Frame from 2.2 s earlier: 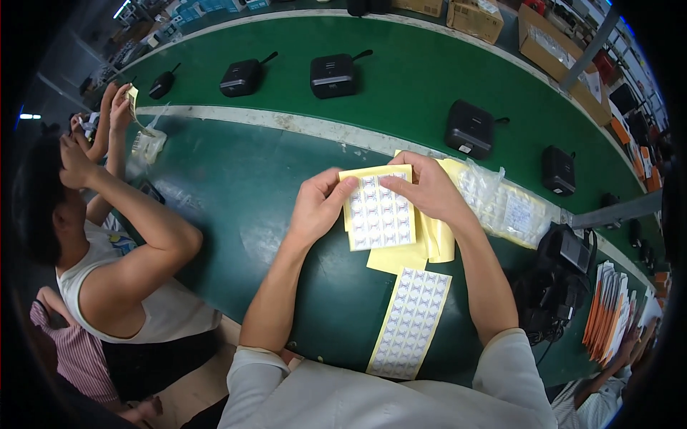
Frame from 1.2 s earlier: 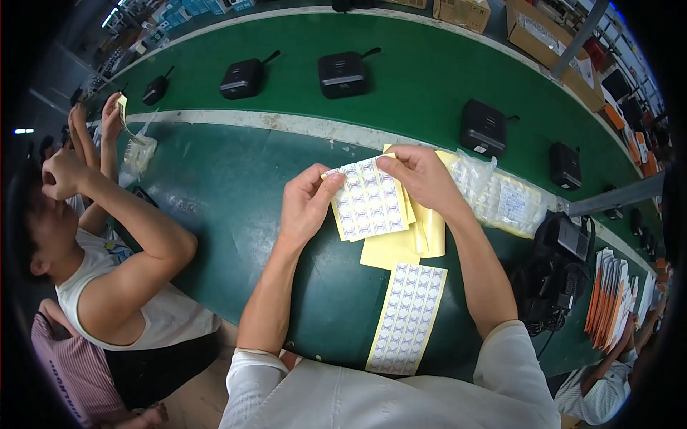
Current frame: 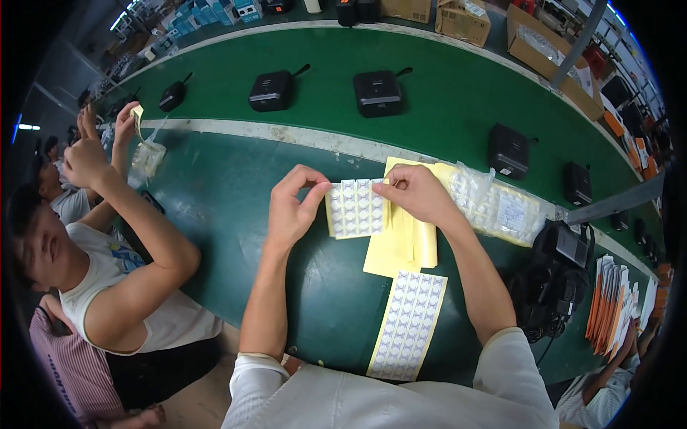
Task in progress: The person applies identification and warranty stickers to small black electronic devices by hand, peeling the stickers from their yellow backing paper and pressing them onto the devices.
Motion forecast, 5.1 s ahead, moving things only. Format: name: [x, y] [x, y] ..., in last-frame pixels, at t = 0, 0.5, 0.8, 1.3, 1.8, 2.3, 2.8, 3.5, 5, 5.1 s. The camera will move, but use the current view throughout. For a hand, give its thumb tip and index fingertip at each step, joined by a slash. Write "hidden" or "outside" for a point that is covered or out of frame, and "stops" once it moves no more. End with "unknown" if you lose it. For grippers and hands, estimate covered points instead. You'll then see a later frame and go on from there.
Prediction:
short sticker sheet on yellow backing: [356, 208] [377, 215] [377, 215] [377, 215] [377, 215] [377, 215] [377, 215] [369, 214] [372, 221] [372, 221]
black device with strap: [378, 93] [378, 93] [396, 97] [396, 98] [393, 98] [402, 100] [408, 106] [478, 119] stops
black device with strap: [270, 90] [270, 90] [270, 90] [270, 90] [270, 90] [270, 90] [270, 90] [270, 90] [370, 96] [370, 95]
small white sticker: hidden [333, 140] [363, 116] [381, 106] [391, 105] [395, 109] [427, 123] [507, 166] stops
left hand: [326, 183]/[323, 181] [330, 140]/[333, 145] [364, 121]/[368, 126] [379, 109]/[384, 115] [389, 106]/[392, 113] [398, 107]/[395, 119] [375, 191]/[383, 175] [353, 192]/[350, 185] [364, 120]/[366, 122] [362, 120]/[364, 123]
right hand: [375, 188]/[386, 194] [401, 127]/[400, 99] [403, 112]/[397, 74] [395, 97]/[404, 80] [393, 97]/[406, 84] [401, 100]/[410, 84] [399, 109]/[403, 86] [372, 193]/[377, 187] [384, 96]/[388, 82] [381, 96]/[385, 83]

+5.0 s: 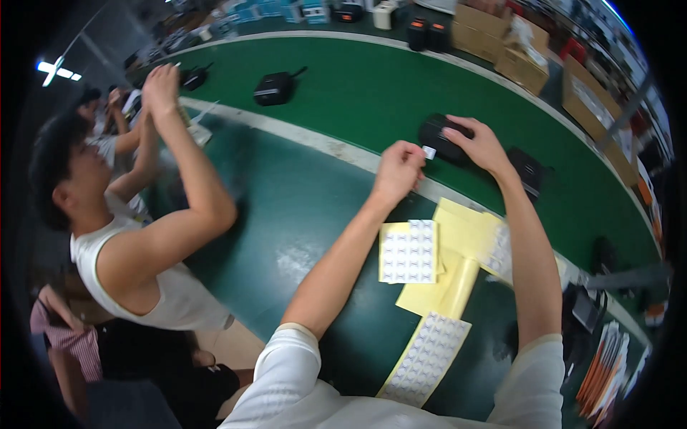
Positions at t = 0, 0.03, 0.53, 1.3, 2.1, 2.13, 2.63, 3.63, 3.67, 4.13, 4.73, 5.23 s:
short sticker sheet on yellow backing: [409, 252] [409, 252] [409, 252] [409, 252] [417, 258] [415, 259] [415, 261] [407, 260] [406, 260] [388, 264] [404, 281] [404, 281]
black device with strap: [442, 137] [442, 136] [459, 140] [471, 158] [580, 227] stops
small white sticker: [428, 152] [425, 152] [442, 149] [452, 163] [505, 201] stops
small white sticker: hidden hidden hidden hidden hidden hidden hidden [414, 198] [413, 198] [376, 199] [385, 212] [392, 223]
left hand: [421, 153]/[422, 156] [419, 153]/[421, 156] [440, 149]/[441, 152] [445, 155]/[433, 158] [413, 233]/[413, 223] [413, 232]/[412, 223] [410, 235]/[409, 229] [401, 236]/[409, 202] [401, 236]/[409, 203] [369, 202]/[370, 201] [385, 213]/[381, 210] [375, 216]/[374, 217]
right hand: [444, 134]/[449, 119] [442, 133]/[446, 119] [453, 137]/[459, 124] [463, 159]/[471, 134] [430, 240]/[433, 231] [430, 240]/[433, 234] [432, 236]/[437, 236] [422, 242]/[431, 243] [422, 242]/[431, 243] [408, 245]/[412, 230] [407, 238]/[414, 238] [408, 237]/[414, 236]

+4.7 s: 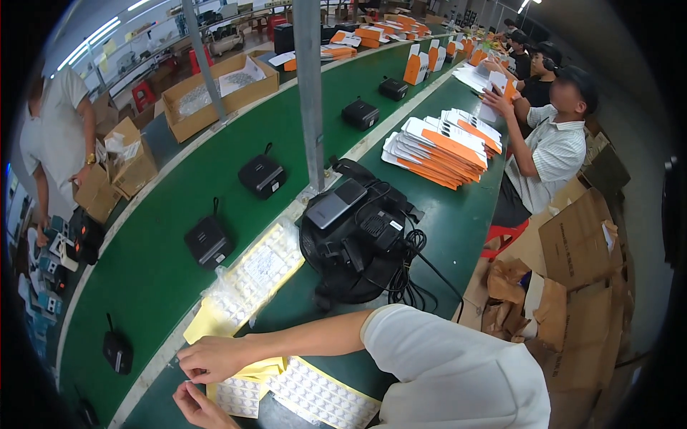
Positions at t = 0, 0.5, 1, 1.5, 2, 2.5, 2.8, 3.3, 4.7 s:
black device with strap: [117, 351] [117, 351] [117, 351] [117, 351] [117, 351] [135, 326] [135, 321] [134, 313] [136, 319]
small white sticker: [182, 381] [191, 382] [177, 396] [179, 395] [144, 389] [132, 358] [132, 350] [128, 335] [142, 336]
left hand: [186, 383]/[186, 383] [188, 389]/[190, 389] [201, 376]/[197, 377] [203, 372]/[200, 374] [160, 371]/[166, 371] [148, 346]/[153, 346] [146, 340]/[152, 340] [141, 320]/[146, 320] [207, 369]/[202, 367]
right hand: [202, 380]/[204, 374] [201, 380]/[203, 374] [209, 371]/[207, 366] [209, 364]/[207, 359] [164, 327]/[152, 307] [155, 320]/[130, 294] [151, 323]/[127, 296] [139, 307]/[136, 282] [152, 309]/[142, 289]

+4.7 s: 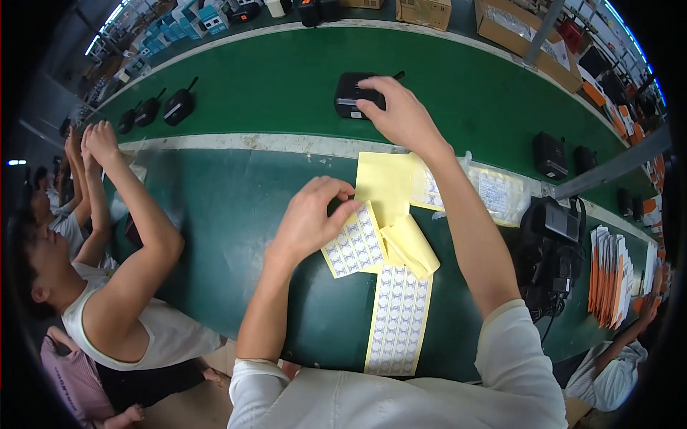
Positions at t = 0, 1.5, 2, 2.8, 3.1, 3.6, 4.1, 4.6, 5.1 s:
short sticker sheet on yellow backing: [352, 242] [350, 210] [351, 212] [354, 212] [355, 212] [352, 209] [344, 211] [344, 217] [348, 220]
black device with strap: [357, 95] [503, 126] stops
small white sticker: [356, 114] [403, 129] stops
small white sticker: hidden hidden hidden hidden hidden hidden hidden [308, 177] [338, 194]
left hand: [350, 201]/[346, 194] [329, 188]/[309, 155] [331, 190]/[305, 153] [327, 188]/[299, 154] [325, 193]/[301, 160] [323, 191]/[302, 159] [319, 188]/[299, 157] [301, 179]/[301, 180] [330, 194]/[327, 192]
right hand: [361, 105]/[367, 83] [367, 170]/[367, 172] [355, 185]/[357, 183] [351, 187]/[359, 192] [353, 189]/[356, 190] [356, 182]/[359, 189] [354, 192]/[361, 191] [356, 198]/[360, 187] [348, 201]/[354, 197]

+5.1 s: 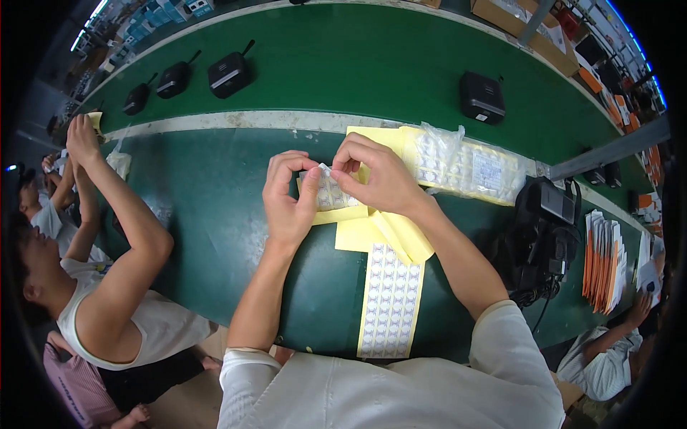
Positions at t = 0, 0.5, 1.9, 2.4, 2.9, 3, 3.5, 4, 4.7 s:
black device with strap: [229, 74] [229, 74] [252, 70] [270, 69] [284, 68] [286, 67] [301, 66] [314, 63] [340, 72]
small white sticker: [324, 168] [325, 163] [294, 150] [287, 122] [281, 87] [287, 86] [308, 77] [321, 77] [341, 94]
left hand: [316, 169]/[313, 166] [318, 170]/[315, 168] [285, 154]/[288, 154] [276, 125]/[285, 129] [276, 90]/[284, 92] [280, 88]/[289, 89] [303, 79]/[311, 80] [316, 78]/[322, 81] [321, 108]/[319, 113]
right hand: [334, 176]/[341, 171] [334, 170]/[338, 168] [282, 89]/[269, 49] [287, 87]/[281, 52] [293, 67]/[303, 52] [294, 65]/[305, 52] [304, 64]/[317, 52] [317, 64]/[328, 53] [338, 84]/[338, 56]

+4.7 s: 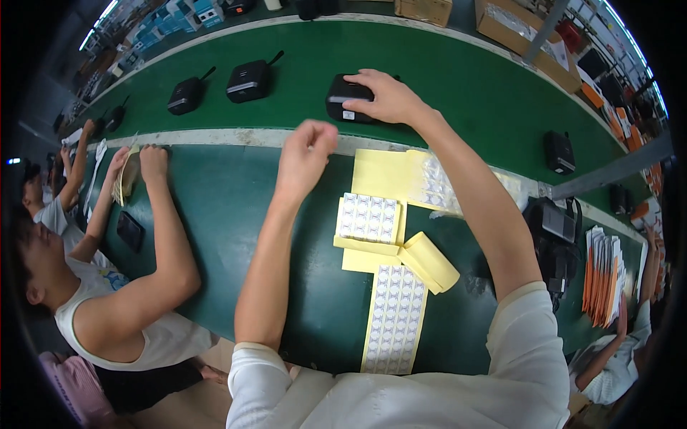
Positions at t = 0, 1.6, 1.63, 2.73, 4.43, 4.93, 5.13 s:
black device with strap: [350, 98] [413, 110] stops
black device with strap: [248, 80] [248, 80] [248, 80] [248, 80] [340, 76] [356, 76] [363, 79]
small white sticker: [348, 115] [396, 128] [396, 128] hidden hidden hidden hidden
small white sticker: hidden [342, 198] [341, 196] [313, 176] [339, 85] [354, 88] [363, 93]
left hand: [329, 131]/[327, 135] [334, 203]/[332, 200] [333, 203]/[330, 199] [305, 180]/[309, 181] [336, 87]/[340, 89] [352, 87]/[356, 96] [355, 87]/[354, 99]
right hand: [345, 106]/[346, 77] [355, 208]/[359, 196] [356, 208]/[359, 197] [353, 140]/[357, 126] [347, 74]/[351, 60] [363, 77]/[365, 62] [370, 82]/[370, 62]

